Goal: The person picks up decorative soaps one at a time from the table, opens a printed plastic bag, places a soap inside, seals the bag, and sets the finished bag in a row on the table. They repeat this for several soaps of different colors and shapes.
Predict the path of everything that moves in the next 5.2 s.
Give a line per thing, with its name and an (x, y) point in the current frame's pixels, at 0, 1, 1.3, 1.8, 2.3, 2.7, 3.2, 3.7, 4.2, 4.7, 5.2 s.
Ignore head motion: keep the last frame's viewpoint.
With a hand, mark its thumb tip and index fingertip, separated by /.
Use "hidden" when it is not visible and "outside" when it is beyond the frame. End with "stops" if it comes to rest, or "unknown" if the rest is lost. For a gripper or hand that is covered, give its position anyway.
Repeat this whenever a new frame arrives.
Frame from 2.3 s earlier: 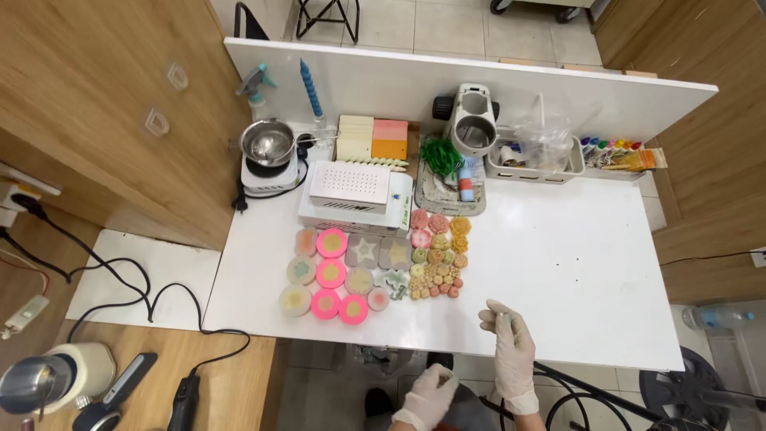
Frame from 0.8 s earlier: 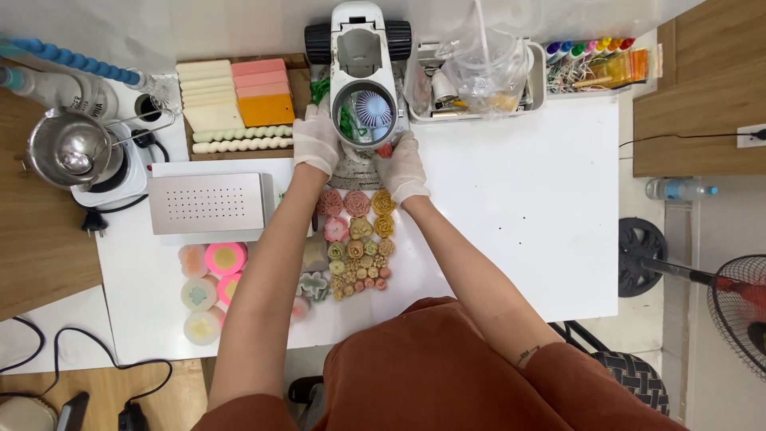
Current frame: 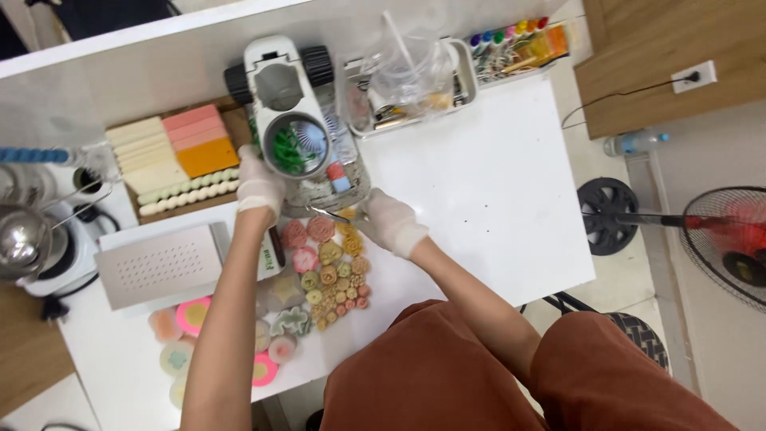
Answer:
blue and pink brush: (329, 162) (329, 162) (328, 155) (375, 181) (406, 179) (389, 192) (404, 137) (384, 141) stops
stack of printed plastic bags: (341, 134) (341, 134) (341, 134) (331, 144) (330, 158) (328, 170) (349, 246) (325, 364) outside (475, 373) (450, 290)
left hand: (282, 171)/(260, 150) (319, 175)/(309, 180) (309, 165)/(308, 168) (301, 167)/(304, 166) (300, 173)/(302, 167) (313, 197)/(319, 191) (341, 253)/(341, 230) (343, 296)/(330, 269) (406, 306)/(393, 266) (404, 329)/(371, 301) (427, 371)/(388, 366)
right hand: (358, 219)/(364, 210) (361, 175)/(371, 158) (328, 180)/(348, 153) (391, 209)/(383, 203) (423, 203)/(411, 200) (413, 212)/(403, 205) (419, 156)/(404, 158) (410, 189)/(407, 181) (431, 292)/(438, 255) (453, 222)/(454, 209) (404, 155)/(414, 138)

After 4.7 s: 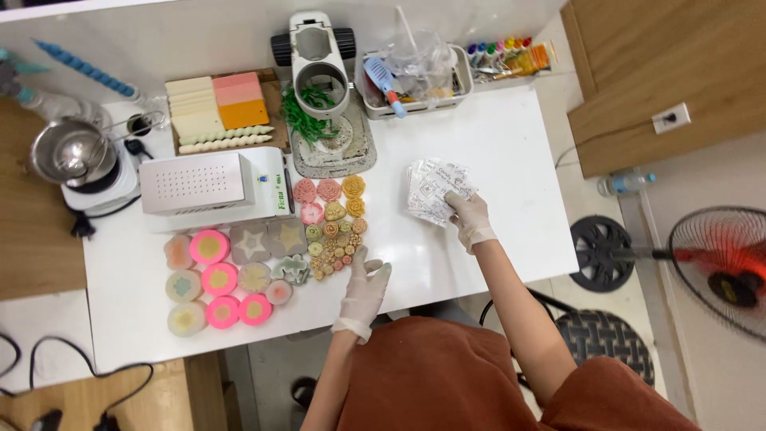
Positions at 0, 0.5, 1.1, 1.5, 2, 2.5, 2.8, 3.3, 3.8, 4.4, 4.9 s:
stack of printed plastic bags: (437, 193) (429, 167) (449, 181) stops
printed plastic bag: hidden hidden (435, 136) (421, 188) (411, 212) (399, 208) (340, 189) (369, 201) (380, 198) (399, 216) (383, 207)
left hand: (388, 268)/(362, 246) (403, 317)/(368, 314) (399, 304)/(367, 294) (415, 225)/(391, 205) (408, 230)/(399, 209) (336, 226)/(391, 182) (329, 212)/(316, 158) (378, 222)/(363, 193) (371, 217)/(291, 272) (385, 210)/(335, 197) (386, 210)/(345, 200)
right hand: (447, 193)/(450, 186) (412, 140)/(423, 129) (451, 134)/(453, 145) (443, 188)/(437, 187) (436, 196)/(430, 179) (431, 208)/(418, 200) (466, 162)/(469, 134) (420, 192)/(417, 163) (426, 186)/(420, 176) (403, 211)/(395, 205) (394, 214)/(388, 197)

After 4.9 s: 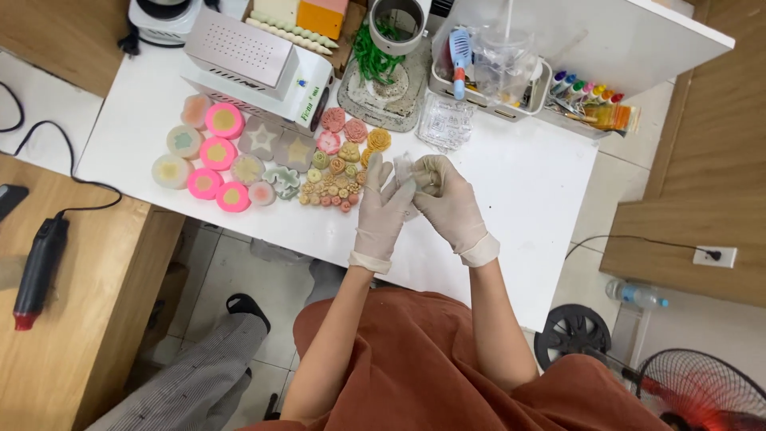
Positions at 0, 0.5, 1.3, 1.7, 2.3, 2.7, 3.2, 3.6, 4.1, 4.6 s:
printed plastic bag: (407, 180) (401, 151) (392, 152) (389, 160) (375, 160) (376, 173) (380, 189) (382, 189) (381, 189) (381, 182)
left hand: (408, 185)/(376, 158) (393, 172)/(378, 124) (403, 166)/(381, 118) (393, 170)/(389, 123) (374, 154)/(361, 113) (363, 182)/(358, 137) (386, 205)/(370, 154) (378, 194)/(376, 153) (385, 205)/(357, 167) (389, 201)/(358, 174)
right hand: (413, 191)/(417, 171) (402, 177)/(403, 156) (401, 175)/(397, 163) (394, 169)/(399, 160) (386, 166)/(400, 160) (386, 189)/(393, 182) (398, 186)/(403, 183) (396, 186)/(405, 179) (388, 192)/(401, 183) (395, 189)/(400, 179)

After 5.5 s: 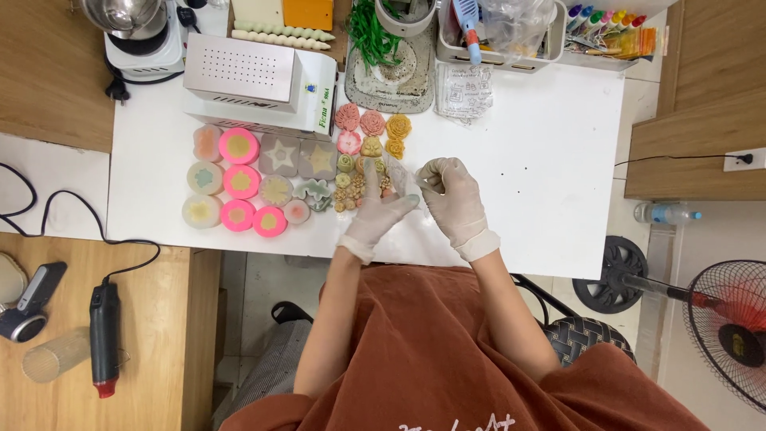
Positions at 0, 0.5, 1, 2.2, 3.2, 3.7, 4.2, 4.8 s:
printed plastic bag: (401, 180) (390, 199) (360, 194) (334, 239) (427, 134) (451, 127) (460, 131) (477, 134)
yellow rose soap: (399, 126) (399, 126) (399, 126) (400, 136) (450, 205) (478, 166) (480, 168) (478, 159)
left hand: (408, 195)/(362, 160) (357, 167)/(389, 171) (341, 170)/(358, 171) (297, 223)/(322, 202) (391, 112)/(415, 88) (420, 99)/(448, 75) (435, 119)/(460, 77) (448, 107)/(474, 81)
right hand: (422, 183)/(427, 175) (400, 197)/(403, 187) (390, 199)/(393, 173) (388, 145)/(417, 126) (460, 227)/(451, 191) (470, 188)/(494, 151) (467, 189)/(504, 153) (479, 182)/(510, 165)

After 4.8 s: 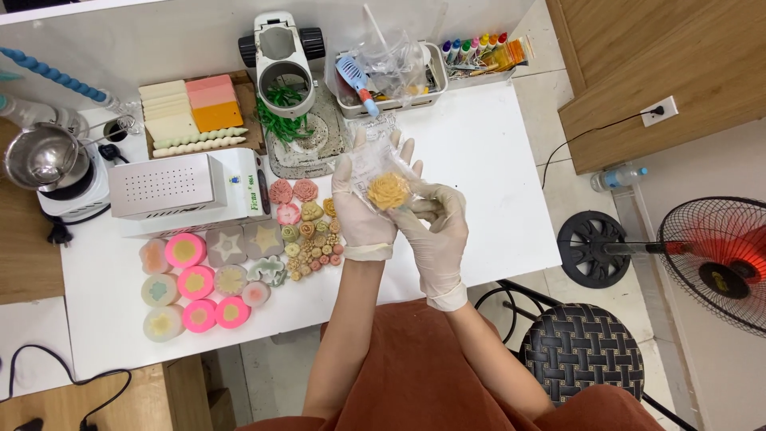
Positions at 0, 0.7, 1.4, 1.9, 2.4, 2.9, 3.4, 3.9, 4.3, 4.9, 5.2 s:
printed plastic bag: (378, 171) (390, 188) (437, 216) (432, 236) (435, 241) (432, 233) (436, 224) (410, 209) (412, 222) (418, 219) (421, 218)
yellow rose soap: (388, 192) (388, 181) (438, 232) (433, 250) (436, 255) (432, 242) (438, 229) (420, 210) (420, 217) (425, 217) (427, 216)
left hand: (340, 159)/(360, 129) (371, 178)/(387, 141) (424, 249)/(408, 202) (390, 222)/(385, 219) (390, 227)/(406, 220) (410, 232)/(405, 221) (410, 230)/(395, 204) (386, 213)/(394, 203) (380, 212)/(394, 204) (395, 215)/(389, 201) (398, 209)/(394, 204)
right hand: (395, 211)/(417, 187) (421, 224)/(451, 163) (460, 202)/(454, 198) (455, 202)/(449, 192) (461, 212)/(450, 208) (450, 223)/(453, 216) (453, 214)/(453, 205) (412, 258)/(403, 245) (451, 201)/(437, 199) stops

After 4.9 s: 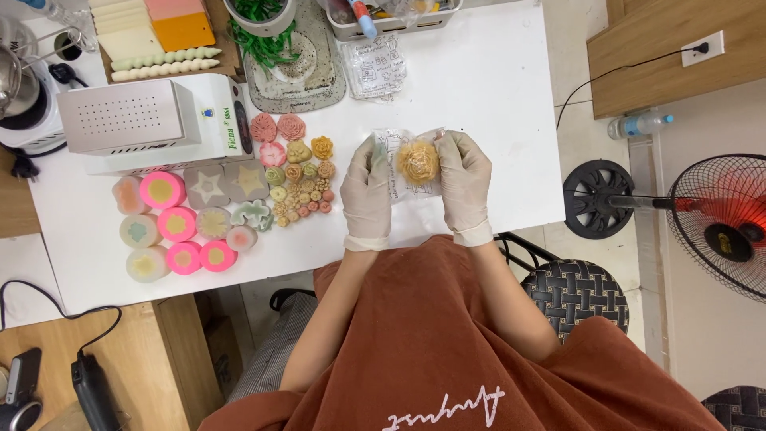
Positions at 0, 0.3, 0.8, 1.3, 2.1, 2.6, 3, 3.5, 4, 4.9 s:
printed plastic bag: (409, 164) (413, 163) (434, 146) (457, 63) (434, 50) stops
yellow rose soap: (418, 162) (420, 161) (440, 146) (460, 67) (436, 54) stops
printed plastic bag: hidden hidden hidden hidden hidden hidden hidden (382, 62) (360, 64) (397, 164)
left hand: (384, 158)/(379, 140) (388, 151)/(384, 144) (396, 142)/(384, 127) (355, 183)/(343, 173) (348, 187)/(338, 182) (313, 202)/(318, 194) (261, 203)/(267, 192) (272, 196)/(279, 184) (290, 185)/(298, 174) (390, 168)/(390, 142)
right hand: (443, 140)/(432, 140) (446, 139)/(436, 144) (459, 133)/(449, 137) (474, 77)/(468, 76) (449, 107)/(446, 110) (357, 140)/(359, 131) (385, 108)/(388, 73) (376, 90)/(373, 78) (368, 73)/(375, 66) (409, 152)/(401, 131)

